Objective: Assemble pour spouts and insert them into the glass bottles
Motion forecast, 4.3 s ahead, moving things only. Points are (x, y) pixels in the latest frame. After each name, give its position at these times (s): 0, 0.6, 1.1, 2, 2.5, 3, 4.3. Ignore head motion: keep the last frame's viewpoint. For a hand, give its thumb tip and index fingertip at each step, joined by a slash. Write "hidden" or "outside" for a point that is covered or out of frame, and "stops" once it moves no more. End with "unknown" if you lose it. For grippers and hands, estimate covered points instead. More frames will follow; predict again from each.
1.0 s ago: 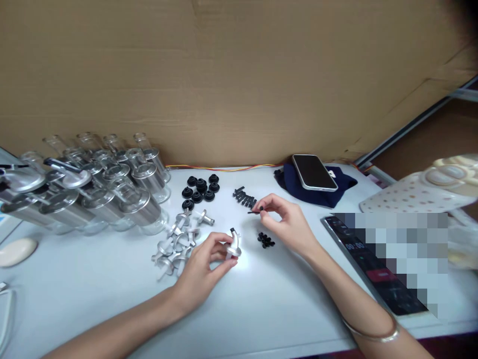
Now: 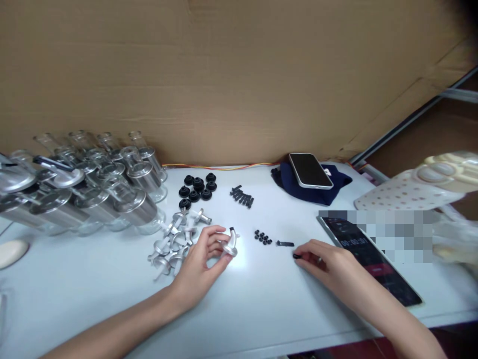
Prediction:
thin black spout lever: (285, 243) (285, 243) (285, 243) (234, 228) (232, 236) (230, 234) (229, 238)
small black spout tip: (297, 256) (277, 229) (267, 232) hidden hidden hidden hidden
right hand: (301, 258)/(297, 262) (282, 234)/(277, 236) (276, 230)/(265, 232) (236, 227)/(233, 231) (239, 234)/(230, 238) (237, 245)/(226, 229) (229, 262)/(232, 250)

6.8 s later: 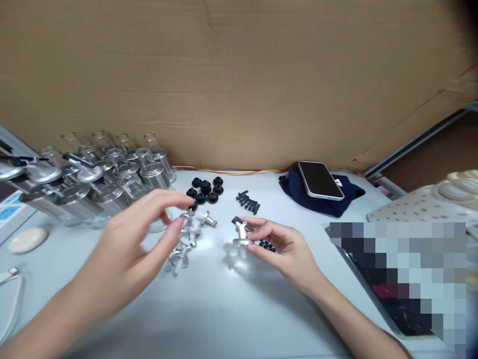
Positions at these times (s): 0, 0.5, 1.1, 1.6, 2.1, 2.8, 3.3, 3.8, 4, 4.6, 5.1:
silver metal pour spout: (241, 237) (245, 236) (250, 229) (247, 235) (239, 243) (239, 253) (240, 256) (237, 264) (237, 266) (237, 252) (234, 251)
thin black spout lever: (238, 220) (243, 220) (255, 213) (256, 217) (251, 228) (256, 255) (256, 257) (253, 264) (254, 266) (245, 241) hidden
black ribbed rubber stopper: (212, 197) (214, 197) (229, 248) (218, 239) (223, 251) (221, 250) (224, 257) (226, 264) (226, 266) (232, 256) (234, 256)
left hand: (175, 227)/(182, 214) (210, 198)/(214, 199) (228, 253)/(221, 244) (222, 251)/(209, 242) (226, 263)/(218, 250) (220, 255)/(225, 245) (222, 263)/(229, 248) (227, 269)/(233, 257) (229, 274)/(234, 263) (225, 259)/(225, 245) (232, 260)/(231, 247)
right hand: (245, 245)/(250, 247) (246, 246)/(242, 237) (258, 232)/(255, 223) (255, 234)/(255, 227) (247, 262)/(247, 235) (245, 258)/(236, 252) (243, 262)/(241, 260) (240, 267)/(236, 266) (238, 270)/(236, 271) (241, 247)/(239, 260) (236, 260)/(235, 251)

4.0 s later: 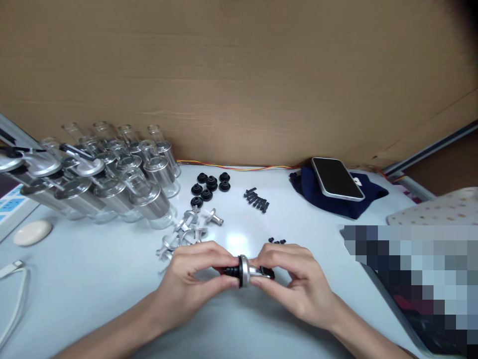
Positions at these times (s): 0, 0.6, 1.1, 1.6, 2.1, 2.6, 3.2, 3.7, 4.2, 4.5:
silver metal pour spout: (247, 271) (248, 257) (244, 254) (244, 259) (239, 265) (237, 257) (241, 249) (246, 247) (253, 242) (253, 236)
thin black spout lever: (267, 272) (257, 244) hidden hidden hidden hidden (237, 231) (245, 227) (252, 221) (255, 217)
black ribbed rubber stopper: (236, 271) (243, 261) (244, 260) (244, 266) (240, 273) (238, 265) (246, 260) (248, 261) (255, 255) (254, 248)
glass bottle with steel sleeve: (152, 200) (152, 200) (152, 200) (152, 200) (152, 200) (152, 200) (152, 200) (152, 200) (150, 205) (133, 215)
left hand: (238, 279)/(245, 269) (235, 264)/(234, 249) (242, 265)/(240, 249) (245, 280)/(242, 259) (235, 291)/(234, 268) (231, 279)/(239, 260) (228, 263)/(236, 257) (225, 260)/(237, 249) (149, 190)/(129, 171) (136, 199)/(97, 182)
right hand: (249, 276)/(245, 276) (253, 251)/(249, 264) (247, 265)/(245, 254) (247, 278)/(247, 263) (249, 286)/(246, 272) (247, 280)/(241, 262) (247, 268)/(248, 253) (248, 269)/(245, 250) (255, 259)/(242, 244) (257, 251)/(243, 237)

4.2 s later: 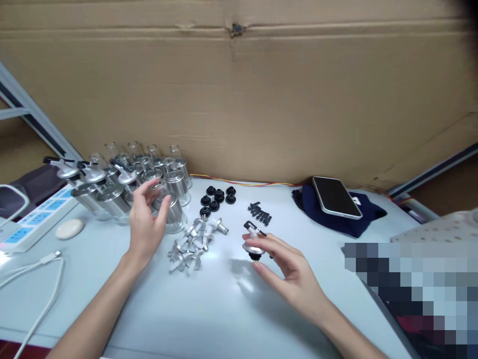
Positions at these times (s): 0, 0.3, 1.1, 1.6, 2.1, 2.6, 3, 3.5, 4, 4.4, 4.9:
silver metal pour spout: (254, 245) (255, 241) (260, 229) (251, 233) (249, 236) (251, 236) (163, 175) (147, 180) (154, 180) stops
thin black spout lever: (254, 227) (258, 225) (275, 211) (258, 212) (252, 226) (254, 228) (155, 150) (142, 167) (149, 168) stops
black ribbed rubber stopper: (255, 256) (254, 250) (256, 243) hidden hidden hidden hidden hidden hidden hidden hidden
glass bottle with steel sleeve: (170, 209) (164, 212) (242, 260) (239, 260) (238, 259) (238, 261) (175, 216) (161, 205) (165, 207) stops
silver metal pour spout: (220, 226) (220, 226) (220, 226) (220, 226) (220, 226) (220, 226) (220, 226) (220, 226) (219, 227) (236, 240) (251, 258)
left hand: (171, 197)/(157, 181) (166, 201)/(146, 187) (250, 256)/(244, 212) (250, 261)/(247, 237) (251, 257)/(249, 247) (252, 260)/(244, 248) (172, 196)/(145, 184) (156, 192)/(143, 186) (162, 193)/(146, 183) (219, 252)/(223, 239) (251, 253)/(249, 253)
right hand: (255, 261)/(244, 246) (257, 254)/(245, 241) (257, 259)/(254, 223) (255, 252)/(238, 230) (254, 251)/(232, 239) (261, 257)/(235, 241) (252, 244)/(244, 226) (256, 239)/(247, 221) (229, 234)/(226, 234) (243, 236)/(245, 249) (278, 232)/(279, 242)

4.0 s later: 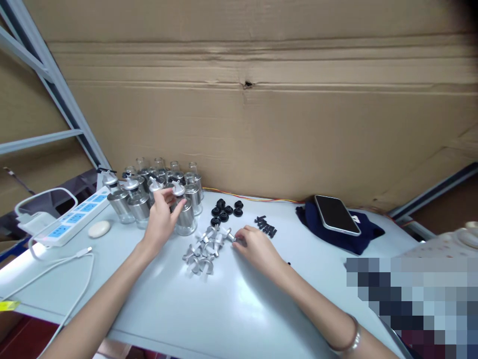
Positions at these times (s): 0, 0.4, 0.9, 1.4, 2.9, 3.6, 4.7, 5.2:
silver metal pour spout: (229, 236) (244, 247) (259, 262) (252, 260) (251, 261) (252, 255) (264, 261) (277, 241)
small black spout tip: hidden hidden hidden (289, 254) (257, 254) (256, 249) hidden hidden
left hand: (184, 201)/(172, 192) (231, 254)/(236, 241) (259, 258)/(257, 259) (254, 248)/(251, 257) (260, 253)/(258, 264) (258, 257)/(255, 257) (268, 273)/(270, 270) (226, 216)/(225, 213)
right hand: (238, 243)/(235, 243) (252, 244)/(253, 256) (283, 242)/(284, 252) (292, 258)/(289, 259) (257, 252)/(251, 255) (259, 249)/(255, 252) (267, 258)/(261, 252) (277, 231)/(275, 237)

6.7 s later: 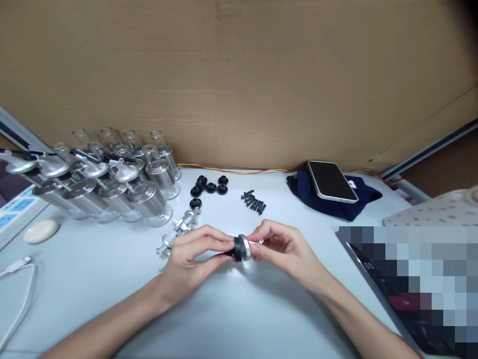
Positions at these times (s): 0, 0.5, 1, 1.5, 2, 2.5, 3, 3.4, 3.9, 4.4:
silver metal pour spout: (247, 247) (243, 254) (242, 246) (237, 236) (237, 242) (235, 246) (235, 249) (235, 253) (235, 256) (235, 258)
black ribbed rubber stopper: (236, 249) (236, 254) (239, 250) (235, 239) (236, 246) (234, 251) (235, 256) (235, 259) (235, 262) (234, 264)
left hand: (229, 255)/(238, 250) (231, 261)/(240, 259) (235, 246)/(235, 240) (235, 243)/(217, 230) (237, 245)/(225, 244) (239, 252)/(226, 244) (235, 268)/(230, 248) (233, 272)/(231, 252) (233, 276)/(231, 256) (230, 280)/(229, 263)
right hand: (249, 246)/(253, 248) (241, 257)/(251, 256) (245, 247)/(248, 246) (244, 244)/(236, 235) (239, 248)/(230, 241) (234, 255)/(232, 252) (236, 265)/(234, 254) (239, 273)/(238, 261) (245, 276)/(241, 265) (245, 279)/(240, 269)

